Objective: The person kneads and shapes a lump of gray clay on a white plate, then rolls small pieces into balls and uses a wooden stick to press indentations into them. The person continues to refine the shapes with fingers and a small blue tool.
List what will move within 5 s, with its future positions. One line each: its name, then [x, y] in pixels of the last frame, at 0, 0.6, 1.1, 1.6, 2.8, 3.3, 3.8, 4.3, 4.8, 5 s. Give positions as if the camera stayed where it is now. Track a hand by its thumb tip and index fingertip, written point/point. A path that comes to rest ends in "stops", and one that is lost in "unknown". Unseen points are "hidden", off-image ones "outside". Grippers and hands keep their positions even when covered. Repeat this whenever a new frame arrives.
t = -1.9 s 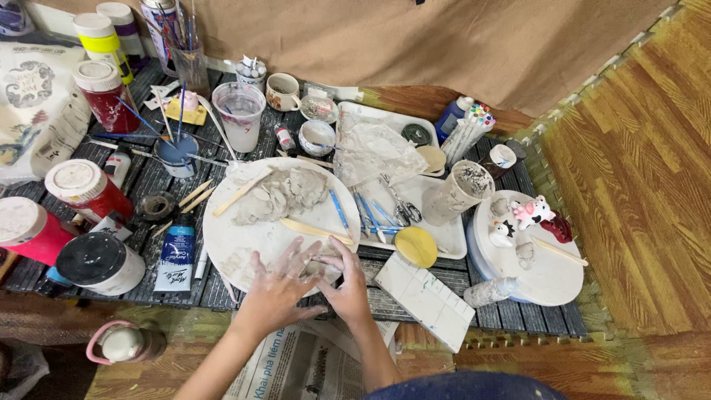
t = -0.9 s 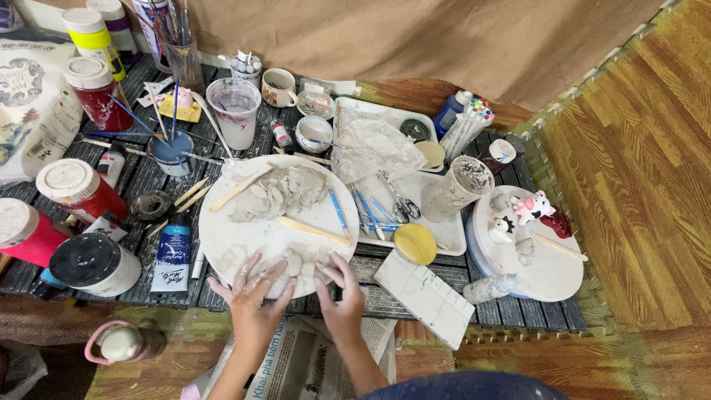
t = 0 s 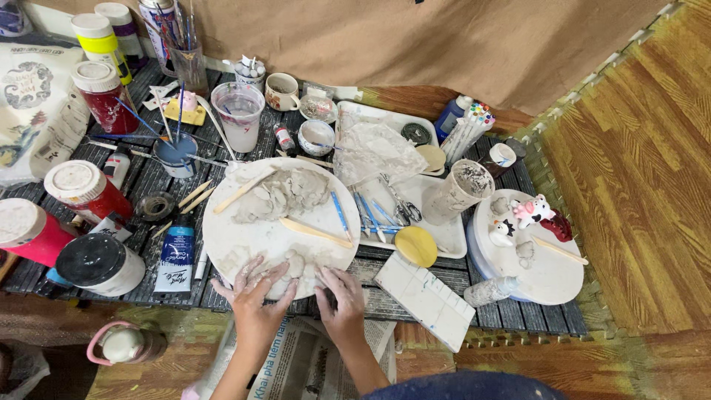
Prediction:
small gray clay figure: [297, 266] [297, 266] [297, 266] [297, 266] [300, 263] [296, 264] [281, 260] [279, 261] [299, 257] [299, 257]
left hand: [295, 286]/[287, 269] [296, 288]/[287, 274] [298, 279]/[288, 263] [298, 274]/[286, 258] [299, 281]/[289, 264] [305, 289]/[282, 262] [301, 271]/[258, 249] [306, 287]/[257, 237] [296, 300]/[265, 258] [289, 303]/[275, 273]
right hand: [316, 288]/[325, 270] [317, 307]/[338, 279] [304, 298]/[335, 264] [308, 290]/[332, 257] [307, 284]/[332, 238] [332, 271]/[333, 238] [333, 262]/[330, 246] [329, 265]/[328, 249] [308, 276]/[318, 249] [328, 275]/[338, 250]

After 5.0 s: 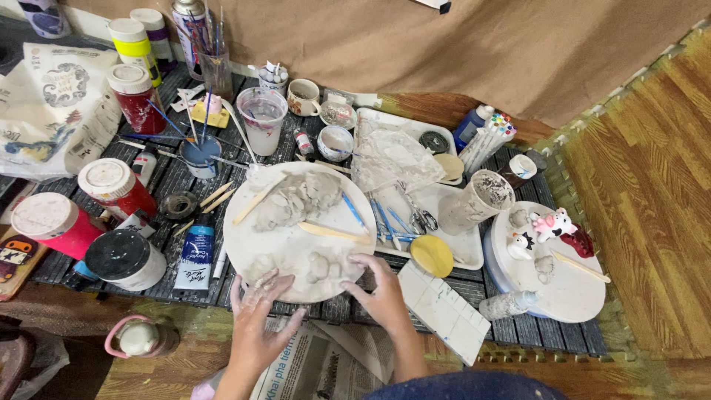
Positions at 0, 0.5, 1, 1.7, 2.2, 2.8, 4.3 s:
small gray clay figure: [322, 267] [322, 267] [322, 267] [339, 263] [327, 270] [301, 274] [271, 265]
left hand: [304, 312]/[290, 282] [343, 298]/[330, 260] [342, 300]/[334, 263] [322, 306]/[319, 266] [321, 305]/[311, 268] [307, 306]/[292, 262] [290, 288]/[262, 243]
right hand: [343, 285]/[354, 259] [348, 280]/[376, 249] [345, 280]/[381, 243] [349, 271]/[357, 235] [342, 280]/[343, 247] [317, 286]/[315, 248] [293, 266]/[291, 226]

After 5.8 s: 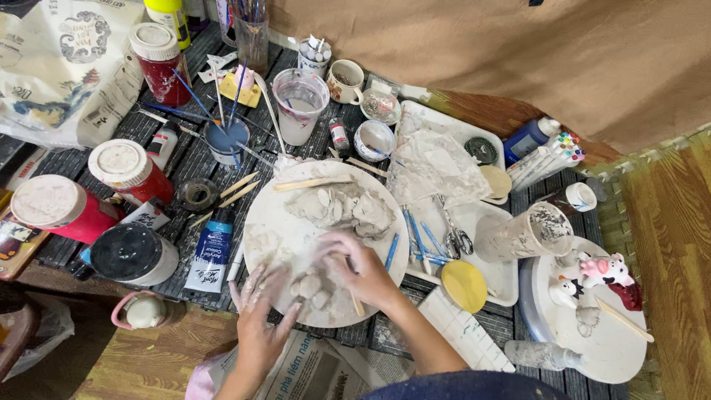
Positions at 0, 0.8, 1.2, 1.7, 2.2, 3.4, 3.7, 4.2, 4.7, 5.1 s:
small gray clay figure: [310, 289] [306, 286] [306, 286] [309, 288] [311, 289] [310, 294] [310, 293] [310, 293] [312, 295] [330, 295]
flat wooden sculpting knife: [350, 283] [350, 283] [350, 283] [350, 283] [350, 283] [350, 283] [350, 283] [350, 283] [350, 283] [361, 268]
left hand: [298, 304]/[284, 275] [285, 305]/[272, 281] [288, 301]/[283, 295] [291, 305]/[275, 286] [293, 299]/[278, 274] [331, 309]/[291, 271] [327, 310]/[297, 271] [324, 311]/[300, 267] [320, 330]/[302, 284] [346, 337]/[313, 285]
right hand: [327, 261]/[319, 239] [327, 269]/[316, 244] [327, 273]/[314, 243] [329, 272]/[323, 241] [338, 270]/[336, 233] [354, 279]/[354, 262] [354, 279]/[352, 263] [356, 279]/[350, 266] [329, 313]/[337, 270] [358, 286]/[359, 259]

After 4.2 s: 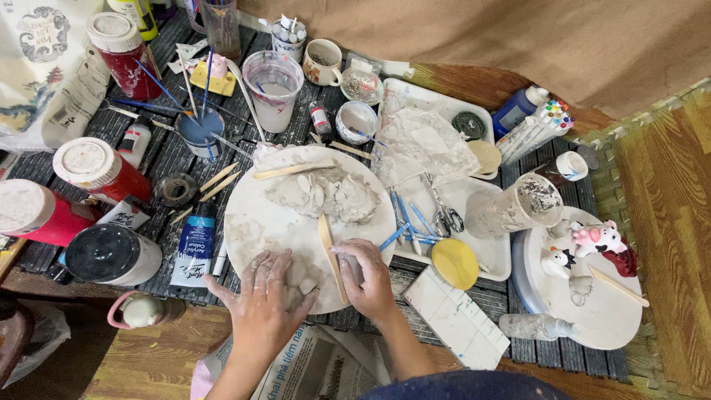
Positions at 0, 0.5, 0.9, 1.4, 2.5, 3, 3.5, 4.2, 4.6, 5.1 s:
small gray clay figure: [298, 279] [300, 281] [319, 280] [339, 272] [344, 279] stops
flat wooden sculpting knife: [332, 259] [332, 259] [343, 250] [367, 235] [370, 282] [373, 279] [391, 300] [377, 293] [376, 299] [374, 304]
left hand: [314, 296]/[285, 254] [310, 315]/[288, 271] [338, 320]/[300, 271] [329, 305]/[318, 263] [349, 301]/[349, 277] [346, 303]/[346, 282] [331, 317]/[326, 289] [352, 303]/[356, 252] [353, 305]/[351, 258] [352, 309]/[352, 256]
right hand: [345, 261]/[337, 249] [318, 297]/[324, 254] [346, 269]/[346, 241] [381, 254]/[382, 238] [366, 297]/[372, 281] [377, 301]/[371, 279] [411, 309]/[399, 293] [397, 308]/[386, 291] [394, 318]/[382, 297] [390, 321]/[377, 302]

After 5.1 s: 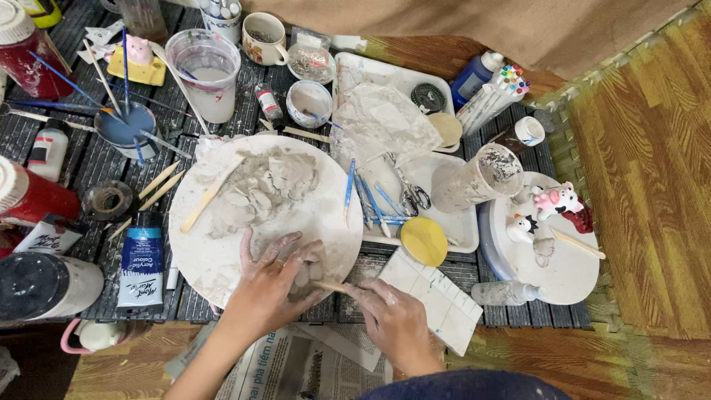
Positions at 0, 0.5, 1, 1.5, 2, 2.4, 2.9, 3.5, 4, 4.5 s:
small gray clay figure: [307, 272] [300, 273] [286, 277] [281, 278] [272, 279] [259, 276] [259, 273] [264, 274] [265, 273] [270, 272]
flat wooden sculpting knife: [345, 289] [359, 257] [332, 265] [334, 267] [316, 244] [303, 246] [310, 235] stops
left hand: [322, 297]/[317, 243] [311, 299]/[301, 248] [300, 297]/[278, 272] [300, 300]/[261, 260] [299, 278]/[249, 252] [284, 273]/[234, 250] [279, 301]/[231, 256] [270, 306]/[244, 259] [274, 304]/[247, 260] [292, 290]/[246, 239]
right hand: [362, 304]/[348, 287] [380, 268]/[371, 257] [348, 270]/[338, 260] [347, 273]/[344, 265] [331, 251]/[326, 240] [319, 257]/[310, 239] [299, 281]/[298, 267] [288, 306]/[285, 282] [302, 303]/[300, 284] [321, 280]/[317, 266]

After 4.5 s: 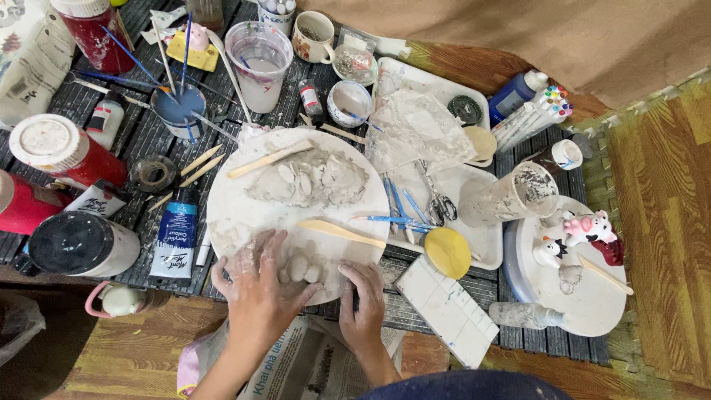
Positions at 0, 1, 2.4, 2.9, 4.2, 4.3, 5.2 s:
round white turntable plate: [298, 217] [298, 222] [307, 239] stops
left hand: [317, 288]/[280, 234] [321, 283]/[295, 230] [322, 275]/[276, 241] [327, 280]/[273, 243] [330, 286]/[275, 243] [330, 278]/[278, 246] [322, 277]/[271, 241]
right hand: [344, 282]/[342, 267] [351, 281]/[345, 260] [324, 287]/[323, 260] [338, 284]/[328, 272] [339, 240]/[332, 219] [350, 230]/[349, 204] [344, 177]/[344, 164]

